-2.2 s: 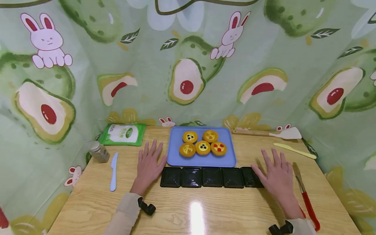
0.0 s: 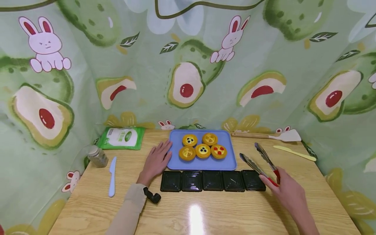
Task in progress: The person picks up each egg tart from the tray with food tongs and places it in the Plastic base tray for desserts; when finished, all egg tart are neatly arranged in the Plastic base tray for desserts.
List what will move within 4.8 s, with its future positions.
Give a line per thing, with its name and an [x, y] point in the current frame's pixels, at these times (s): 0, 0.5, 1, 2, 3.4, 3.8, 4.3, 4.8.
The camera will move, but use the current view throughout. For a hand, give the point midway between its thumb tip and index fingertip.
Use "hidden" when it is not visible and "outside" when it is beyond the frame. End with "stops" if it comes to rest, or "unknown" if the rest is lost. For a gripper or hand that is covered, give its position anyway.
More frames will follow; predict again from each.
metal tongs with red handles: [271, 176] [248, 166] [238, 162] [238, 159] [237, 157] [234, 158] [229, 160] [223, 160]
egg tart with red berries: [219, 151] [219, 151] [219, 151] [219, 151] [218, 150] [214, 150] [209, 153] [202, 152]
right hand: [265, 175] [247, 164] [238, 161] [237, 164] [239, 164] [237, 165] [231, 165] [227, 166]

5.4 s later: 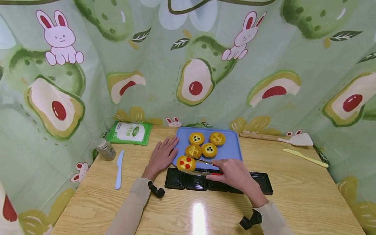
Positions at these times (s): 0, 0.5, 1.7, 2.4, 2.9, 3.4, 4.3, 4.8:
metal tongs with red handles: [210, 168] [201, 176] [200, 180] [210, 168] [220, 158] [227, 157] stops
egg tart with red berries: [186, 164] [177, 172] [176, 176] stops
right hand: [211, 172] [204, 179] [199, 178] [208, 169] [219, 162] [227, 161] [232, 163] [229, 163]

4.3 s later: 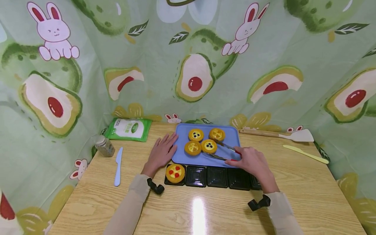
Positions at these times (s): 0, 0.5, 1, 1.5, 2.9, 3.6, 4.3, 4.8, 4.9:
metal tongs with red handles: [230, 156] [227, 155] [227, 156] [227, 155] [229, 154] [228, 158] [223, 174] [221, 178] [221, 178]
egg tart with blueberries: [209, 146] [209, 146] [209, 146] [209, 146] [208, 145] [204, 149] [199, 169] [197, 173] [197, 173]
right hand: [232, 160] [228, 160] [229, 160] [230, 160] [231, 158] [229, 163] [222, 176] [222, 181] [222, 181]

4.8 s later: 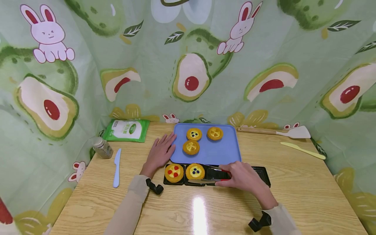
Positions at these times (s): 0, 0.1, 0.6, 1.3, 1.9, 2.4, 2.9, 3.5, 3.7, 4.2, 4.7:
metal tongs with red handles: [220, 176] [220, 176] [220, 175] [223, 168] [226, 165] [228, 162] [235, 155] [234, 152] [234, 149] [232, 144] [230, 144]
right hand: [221, 179] [221, 179] [219, 176] [222, 170] [225, 168] [229, 166] [233, 159] [232, 155] [232, 150] stops

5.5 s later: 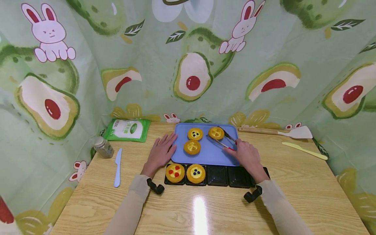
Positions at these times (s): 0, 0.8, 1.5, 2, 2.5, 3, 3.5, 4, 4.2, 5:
metal tongs with red handles: [231, 144] [232, 145] [234, 148] [238, 156] [241, 170] [242, 183] [240, 187] [240, 187] [240, 187] [240, 178]
egg tart with yellow fruit: [216, 133] [216, 134] [217, 136] [219, 142] [221, 155] [220, 168] [218, 174] stops
right hand: [231, 149] [231, 150] [234, 154] [238, 161] [239, 173] [239, 182] [236, 185] [237, 191] [238, 192] [239, 181]

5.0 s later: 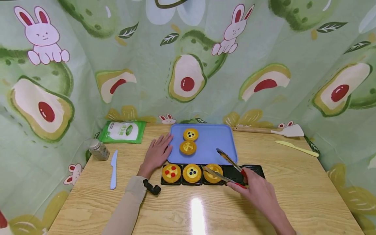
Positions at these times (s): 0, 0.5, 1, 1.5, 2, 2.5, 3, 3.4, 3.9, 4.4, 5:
metal tongs with red handles: [235, 176] [230, 168] [222, 162] [214, 154] [210, 151] [210, 153] [211, 154] [210, 153] [208, 152] [209, 152] [214, 153]
right hand: [234, 180] [230, 173] [223, 167] [216, 159] [213, 156] [213, 158] [213, 158] [213, 157] [211, 156] [212, 157] [217, 158]

